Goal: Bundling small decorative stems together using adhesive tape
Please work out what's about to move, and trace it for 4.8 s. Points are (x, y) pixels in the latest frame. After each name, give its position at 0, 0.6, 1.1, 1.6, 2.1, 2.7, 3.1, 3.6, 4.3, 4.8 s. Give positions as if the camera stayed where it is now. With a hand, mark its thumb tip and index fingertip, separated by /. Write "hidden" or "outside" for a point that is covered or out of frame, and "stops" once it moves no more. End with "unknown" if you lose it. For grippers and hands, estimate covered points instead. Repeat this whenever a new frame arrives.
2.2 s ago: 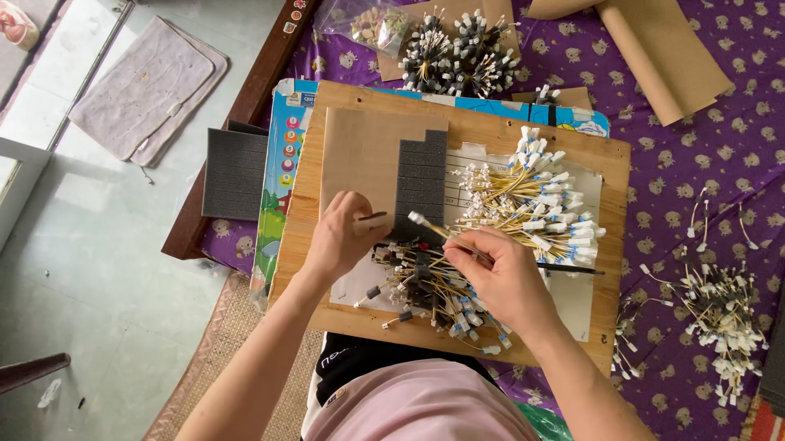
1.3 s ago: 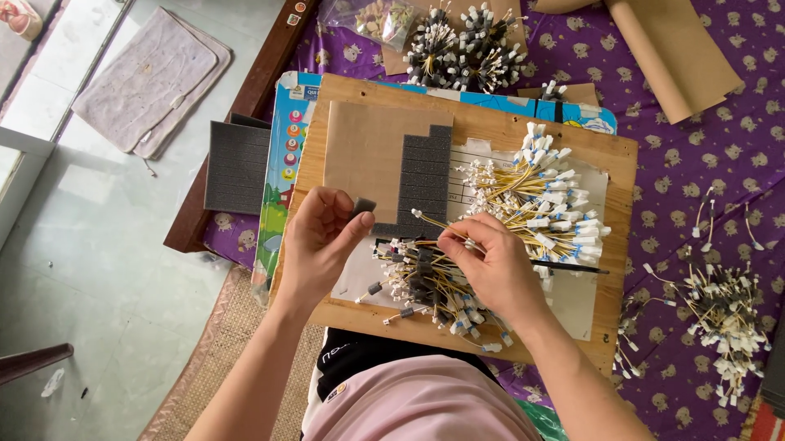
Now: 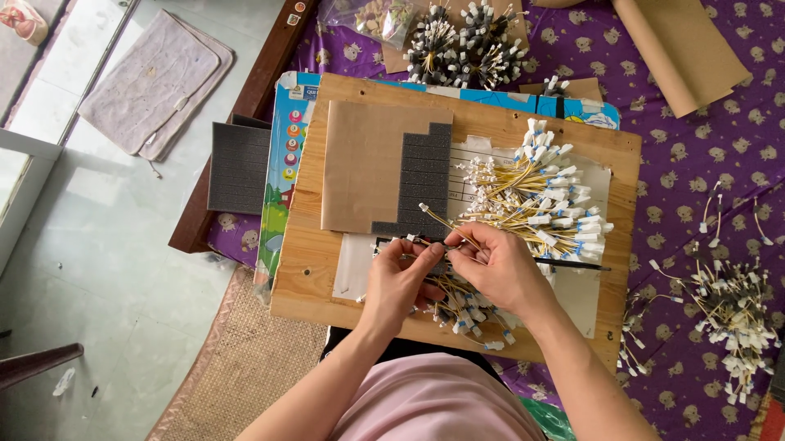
yellow wire with white connectors: (449, 247) (452, 244) (462, 262) (450, 268) (452, 268) (429, 273) hidden hidden hidden hidden
yellow wire with white connectors: (454, 228) (477, 215) (490, 234) (480, 255) (482, 241) (446, 237) (448, 240) stops
grey foam tape strip: (435, 249) (442, 254) (447, 269) (439, 263) (445, 267) hidden hidden hidden hidden hidden
grey foam tape strip: (385, 228) (385, 228) (385, 228) (385, 228) (385, 228) (385, 228) (394, 226) (383, 229) (434, 253) (435, 247)
left hand: (442, 245)/(431, 257) (429, 248)/(433, 257) (425, 247)/(449, 257) (414, 239)/(425, 235) (452, 289)/(440, 226) (435, 278)/(433, 268) (391, 232)/(391, 217) (376, 244)/(374, 231) (434, 262)/(410, 238) (438, 242)/(406, 239)
right hand: (451, 260)/(446, 252) (457, 248)/(453, 251) (465, 263)/(466, 264) (453, 270)/(453, 267) (457, 266)/(458, 271) (454, 236)/(447, 235) (461, 246)/(445, 241) (468, 250)/(443, 237) (463, 252)/(450, 213) (457, 254)/(443, 229)

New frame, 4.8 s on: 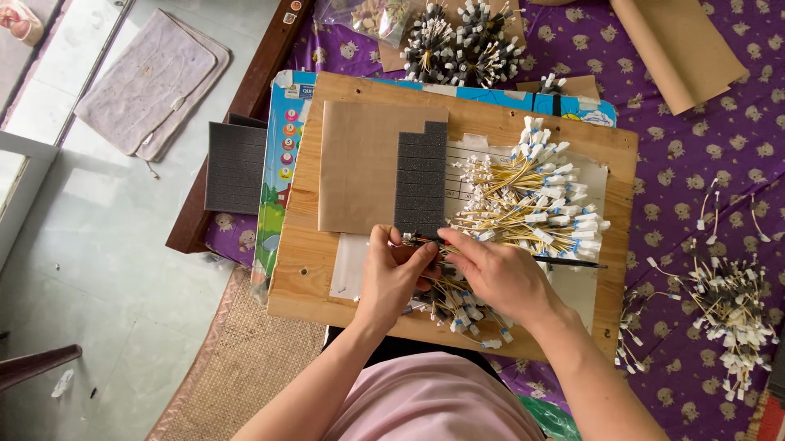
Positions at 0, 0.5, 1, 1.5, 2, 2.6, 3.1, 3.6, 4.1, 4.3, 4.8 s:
brown backing sheet with grey foam tape: (383, 169) (383, 169) (383, 169) (383, 169) (383, 169) (497, 173) (494, 175) (503, 175) (452, 97) (385, 159) (374, 166)
yellow wire with white connectors: (444, 246) (443, 242) (443, 264) (445, 260) (447, 266) (453, 281) hidden hidden hidden hidden hidden
grey foam tape strip: (430, 249) (431, 250) (432, 251) (432, 257) (439, 266) hidden hidden hidden hidden hidden hidden
left hand: (434, 244)/(402, 241) (440, 265)/(443, 263) (405, 232)/(447, 238) (427, 262)/(431, 234) (444, 284)/(436, 231) (437, 178)/(410, 170) (450, 191)/(447, 170) (481, 173)/(467, 157) (401, 103)/(408, 94) (321, 155)/(315, 149) (393, 146)/(394, 119)
right hand: (453, 255)/(440, 230) (453, 251)/(447, 246) (454, 262)/(449, 261) (456, 269)/(447, 271) (460, 269)/(454, 275) (462, 285)/(452, 274) (463, 273)/(451, 260) (474, 273)/(467, 262) (459, 269)/(449, 263) (445, 269)/(437, 258) (527, 185)/(511, 157)

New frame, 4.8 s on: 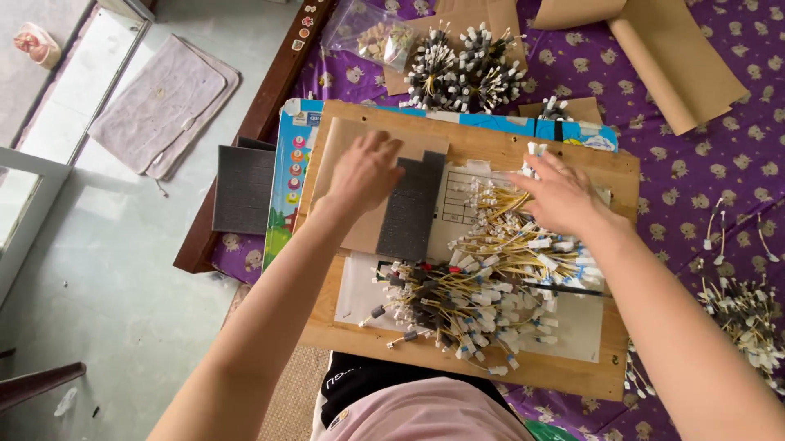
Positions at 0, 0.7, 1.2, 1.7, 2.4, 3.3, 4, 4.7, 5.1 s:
bunch of yellow wires with white connectors: hidden (538, 214) (570, 241) (565, 260) (507, 337) (476, 266) (482, 268) (507, 263) (525, 284)
grey foam tape strip: hidden (408, 164) (392, 151) (435, 174) (458, 276) (399, 242) (441, 280) (446, 280) (459, 303)
left hand: (398, 171)/(400, 145) (407, 181)/(393, 163) (414, 160)/(381, 162) (454, 209)/(423, 185) (472, 333)/(449, 280) (409, 265)/(387, 247) (447, 283)/(434, 295) (431, 286)/(448, 308) (456, 309)/(462, 285)
right hand: (531, 209)/(514, 181) (521, 213)/(536, 217) (536, 230)/(545, 253) (544, 246)/(530, 250) (519, 267)/(529, 311) (446, 275)/(445, 264) (457, 278)/(449, 268) (464, 279)/(465, 273) (472, 296)/(474, 295)

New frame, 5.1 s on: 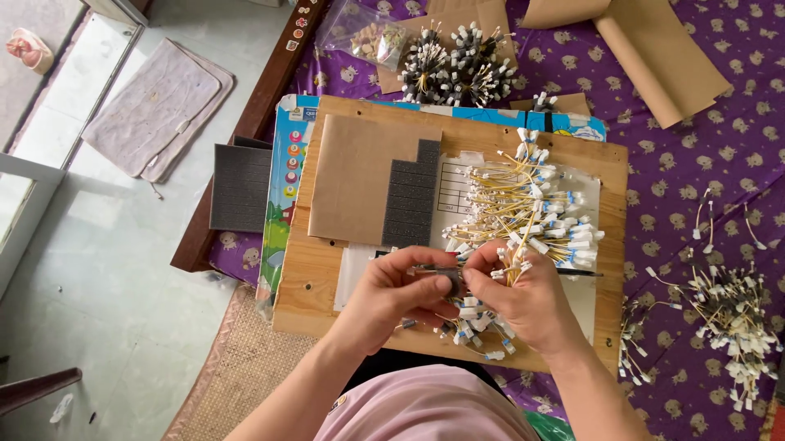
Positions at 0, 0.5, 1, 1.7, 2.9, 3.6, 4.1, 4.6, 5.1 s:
bunch of yellow wires with white connectors: (513, 260) (512, 271) (550, 276) (487, 271) (472, 248) (467, 249) (465, 252) (494, 245) (495, 253)
grey foam tape strip: hidden (412, 162) (412, 162) (412, 162) (407, 166) (434, 267) (435, 256) (448, 248) (445, 266)
left hand: (445, 285)/(452, 263) (420, 253)/(432, 221) (442, 287)/(446, 274) (465, 257)/(460, 255) (413, 177)/(393, 165) (433, 275)/(422, 281) (433, 252)/(425, 270) (409, 239)/(447, 257) (452, 280)/(441, 249)
right hand: (462, 273)/(464, 272) (465, 275)/(465, 274) (533, 257)/(512, 243) (467, 276)/(453, 286) (450, 254)/(455, 251) (446, 259)/(444, 249) (444, 260)/(445, 249) (460, 266)/(467, 260) (462, 273)/(468, 272)

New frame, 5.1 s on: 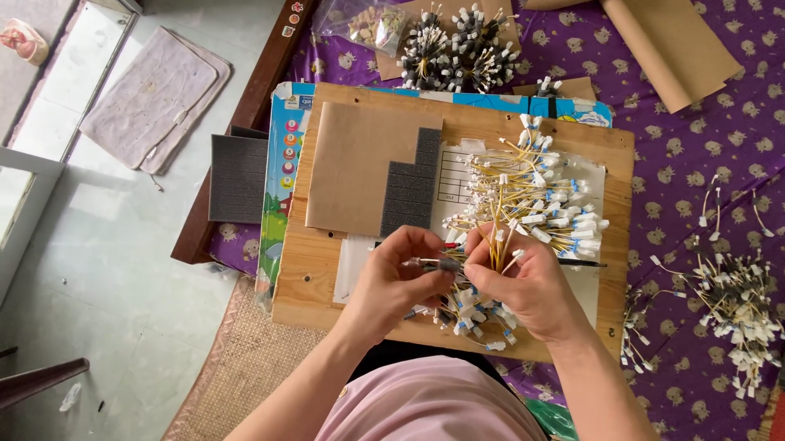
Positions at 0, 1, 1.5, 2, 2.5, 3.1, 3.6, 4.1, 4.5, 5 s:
bunch of yellow wires with white connectors: (499, 251) (505, 283) (542, 260) (496, 245) (476, 257) (480, 252) (476, 254) (477, 256) (495, 259) (502, 264)
grey foam tape strip: (402, 168) (402, 168) (402, 168) (402, 168) (401, 170) (399, 165) (431, 258) (433, 253) (436, 243) (440, 262)
left hand: (454, 278)/(443, 246) (446, 268)/(440, 254) (442, 281)/(439, 269) (429, 274)/(432, 270) (403, 181)/(388, 152) (412, 172)/(385, 171) (431, 263)/(422, 272) (433, 251)/(427, 264) (395, 236)/(439, 248) (432, 266)/(431, 235)
right hand: (465, 271)/(471, 270) (485, 262)/(474, 285) (523, 240)/(516, 238) (465, 241)/(466, 259) (459, 260)/(468, 277) (461, 256)/(464, 267) (459, 256)/(464, 270) (454, 257)/(455, 271) (458, 263)/(461, 269) (463, 271)/(465, 273)

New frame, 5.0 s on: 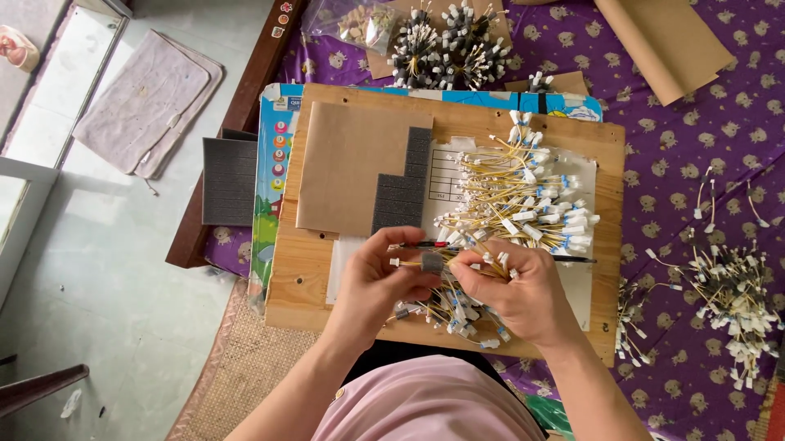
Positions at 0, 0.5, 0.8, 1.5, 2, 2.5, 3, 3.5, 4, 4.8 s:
bunch of yellow wires with white connectors: (493, 263) (496, 263) (507, 252) (453, 240) (458, 243) (471, 244) (467, 244) (461, 246) (478, 253) (477, 256)
grey foam tape strip: (391, 180) (391, 180) (391, 180) (391, 180) (392, 184) (390, 220) (421, 255) (422, 255) (435, 270) (427, 262)
left hand: (425, 267)/(423, 235) (442, 291)/(431, 233) (432, 275)/(432, 262) (398, 240)/(400, 240) (398, 201)/(380, 187) (398, 230)/(387, 240) (425, 260)/(417, 271) (408, 257)/(415, 279) (427, 271)/(436, 258) (428, 286)/(414, 215)
right hand: (455, 271)/(456, 274) (449, 275)/(454, 277) (491, 246)/(474, 232) (428, 250)/(428, 243) (435, 256)/(439, 243) (441, 253)/(442, 244) (440, 255)/(438, 242) (439, 247)/(438, 245) (447, 262)/(447, 258) (444, 267)/(442, 266)

